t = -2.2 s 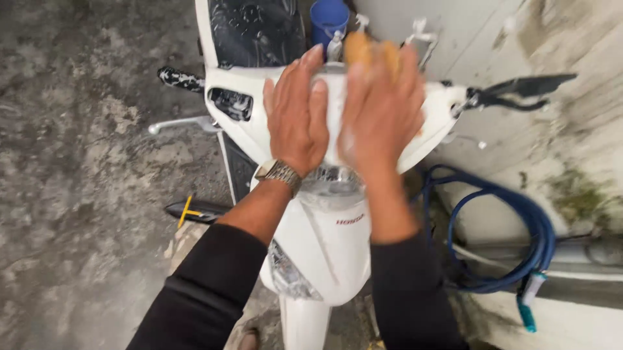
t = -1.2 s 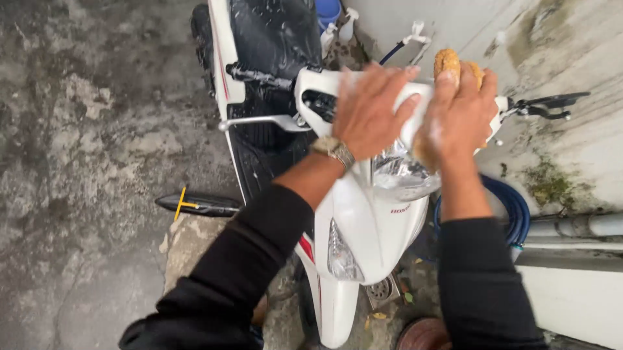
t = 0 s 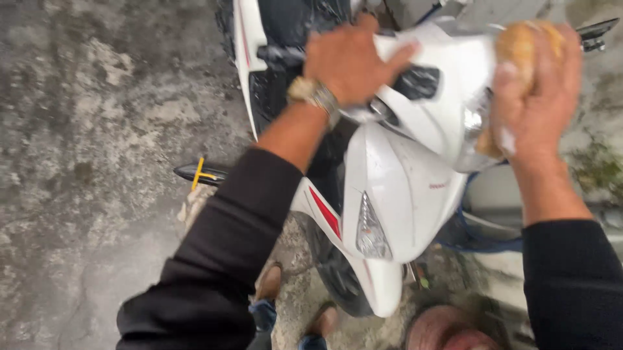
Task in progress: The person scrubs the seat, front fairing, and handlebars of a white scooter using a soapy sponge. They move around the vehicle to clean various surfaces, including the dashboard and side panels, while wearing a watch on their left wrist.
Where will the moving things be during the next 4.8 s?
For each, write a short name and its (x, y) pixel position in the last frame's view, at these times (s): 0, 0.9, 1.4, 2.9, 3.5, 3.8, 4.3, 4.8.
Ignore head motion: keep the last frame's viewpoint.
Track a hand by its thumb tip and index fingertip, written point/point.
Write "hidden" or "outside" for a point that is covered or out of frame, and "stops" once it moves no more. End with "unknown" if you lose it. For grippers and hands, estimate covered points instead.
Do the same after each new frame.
yellow-brown soapy sponge: (518, 68) (475, 60) (514, 50) (375, 201) (387, 176) (396, 172) (390, 207) (415, 214)
white scooter handlebar assembly: (453, 87) (481, 76) (462, 80) (500, 87) (497, 85) (490, 88) (508, 105) (508, 105)
left hand: (418, 49)/(374, 37) (454, 58)/(413, 65) (435, 72)/(411, 63) (435, 107)/(426, 35) (434, 106)/(420, 37) (431, 107)/(416, 39) (432, 144)/(436, 83) (413, 158)/(401, 132)
right hand: (512, 68)/(535, 33) (491, 44)/(499, 23) outside/(513, 4) (356, 203)/(369, 182) (366, 188)/(370, 172) (374, 152)/(385, 146) (362, 210)/(374, 188) (399, 220)/(409, 199)

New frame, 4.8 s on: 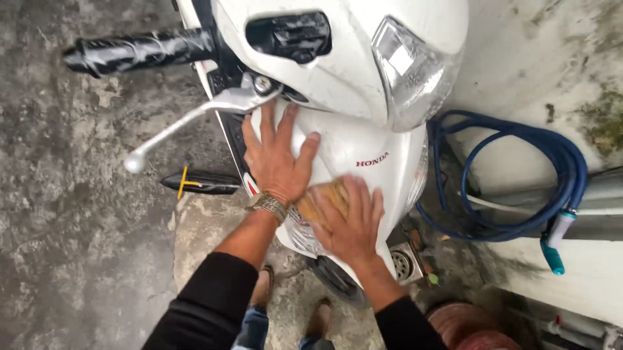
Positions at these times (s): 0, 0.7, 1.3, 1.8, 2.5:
yellow-brown soapy sponge: (326, 201) (364, 198) (397, 171) (328, 153) (304, 198)
left hand: (311, 133)/(294, 105) (319, 139)/(298, 113) (321, 137)/(300, 107) (298, 134)/(297, 111) (247, 151)/(235, 126)
right hand: (306, 210)/(317, 184) (347, 207)/(363, 188) (398, 160)/(411, 145) (311, 167)/(322, 143) (297, 185)/(322, 167)

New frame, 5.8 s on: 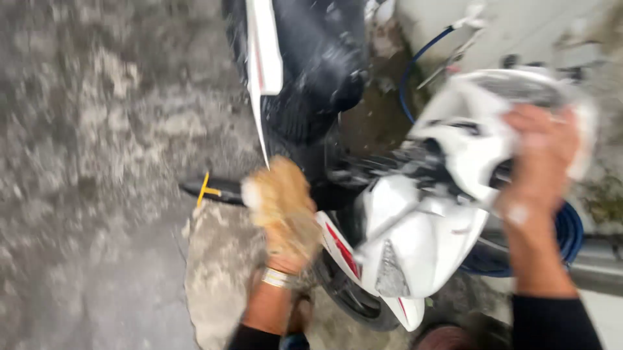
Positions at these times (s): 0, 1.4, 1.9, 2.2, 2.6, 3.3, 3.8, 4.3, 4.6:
yellow-brown soapy sponge: (282, 202) (543, 168) (529, 157) (503, 115) (534, 117) (544, 110) (533, 122) (506, 104) (511, 75)
white scooter handlebar assembly: (506, 126) (554, 137) (582, 124) (592, 139) (605, 137) (555, 129) (544, 103) (534, 98) (541, 90)
left hand: (309, 208)/(298, 183) (572, 169)/(575, 99) (564, 147)/(583, 112) (517, 102)/(508, 84) (551, 111)/(564, 85) (556, 113)/(550, 106) (541, 111)/(541, 86) (508, 98)/(515, 67) (523, 76)/(519, 59)
right hand: (545, 138)/(518, 123) outside/(616, 105) outside outside outside (612, 126)/(619, 114) (563, 117)/(608, 120) (593, 92)/(605, 116) (586, 82)/(609, 107)

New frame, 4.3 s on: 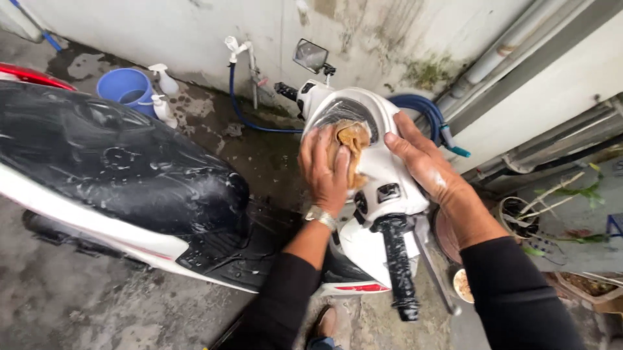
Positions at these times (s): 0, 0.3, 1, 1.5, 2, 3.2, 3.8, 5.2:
yellow-brown soapy sponge: (349, 151) (326, 122) (367, 125) (372, 121) (352, 152) (355, 254) (350, 187) (297, 160)
white scooter handlebar assembly: (362, 148) (363, 147) (364, 140) (354, 138) (347, 135) (343, 135) (356, 132) (354, 141)
left hand: (346, 148)/(328, 127) (334, 121)/(318, 107) (375, 137)/(367, 108) (374, 130)/(367, 105) (347, 149)/(340, 132) (383, 242)/(384, 243) (352, 185)/(343, 166) (294, 145)/(291, 137)
right hand: (387, 133)/(396, 114) (380, 135)/(394, 112) (390, 119)/(393, 110) (383, 138)/(396, 111) (394, 131)/(403, 105) (394, 136)/(397, 121) (392, 160)/(404, 144) (375, 181)/(391, 153)

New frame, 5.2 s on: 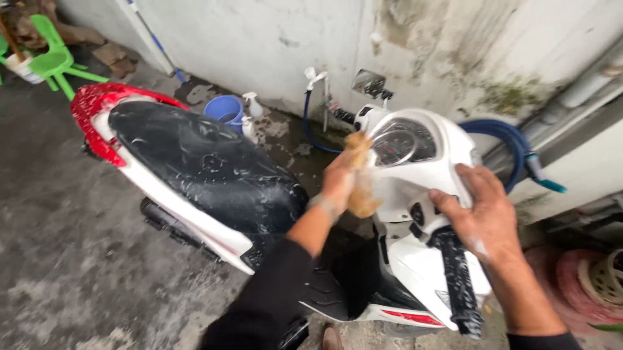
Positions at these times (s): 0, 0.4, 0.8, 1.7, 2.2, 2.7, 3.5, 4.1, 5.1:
yellow-brown soapy sponge: (359, 175) (260, 200) (204, 226) (235, 172) (262, 181) (274, 179) (253, 177) (238, 184) (230, 212)
left hand: (358, 160)/(356, 154) (275, 190)/(287, 186) (191, 209)/(211, 198) (177, 145)/(177, 129) (173, 133)/(166, 112) (178, 134)/(172, 115) (177, 137)/(174, 115) (177, 138)/(176, 119) (174, 147)/(181, 129)
right hand: (435, 195)/(456, 170) (395, 205)/(423, 160) (192, 227)/(213, 212) (224, 172)/(240, 160) (265, 175)/(279, 172) (270, 166)/(286, 167) (255, 171)/(272, 165) (232, 186)/(250, 176) (243, 213)/(256, 222)

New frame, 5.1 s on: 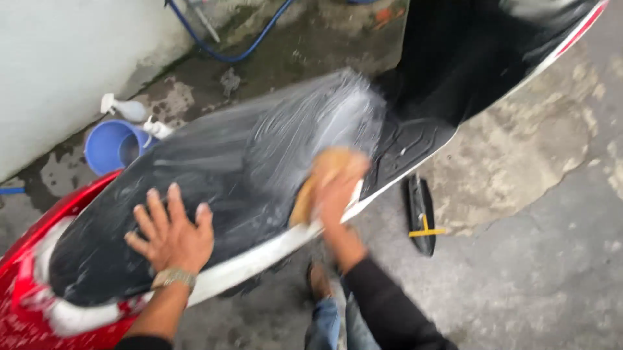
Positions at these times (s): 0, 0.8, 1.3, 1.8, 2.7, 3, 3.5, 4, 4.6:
yellow-brown soapy sponge: (323, 183) (357, 128) (368, 141) (298, 168) (214, 212) (125, 243) (103, 233) (104, 262) (102, 224)
left hand: (205, 212)/(174, 189) (226, 215)/(197, 183) (223, 216)/(198, 184) (225, 214)/(202, 183) (228, 226)/(201, 209) (139, 232)/(100, 218) (117, 237)/(74, 222) (117, 260)/(80, 234) (128, 234)/(86, 208)
right hand: (334, 167)/(355, 156) (366, 93)/(376, 87) (385, 119)/(380, 121) (294, 156)/(318, 139) (221, 186)/(216, 186) (259, 180)/(278, 153) (238, 183)/(271, 157) (234, 180)/(269, 156) (244, 178)/(271, 154)

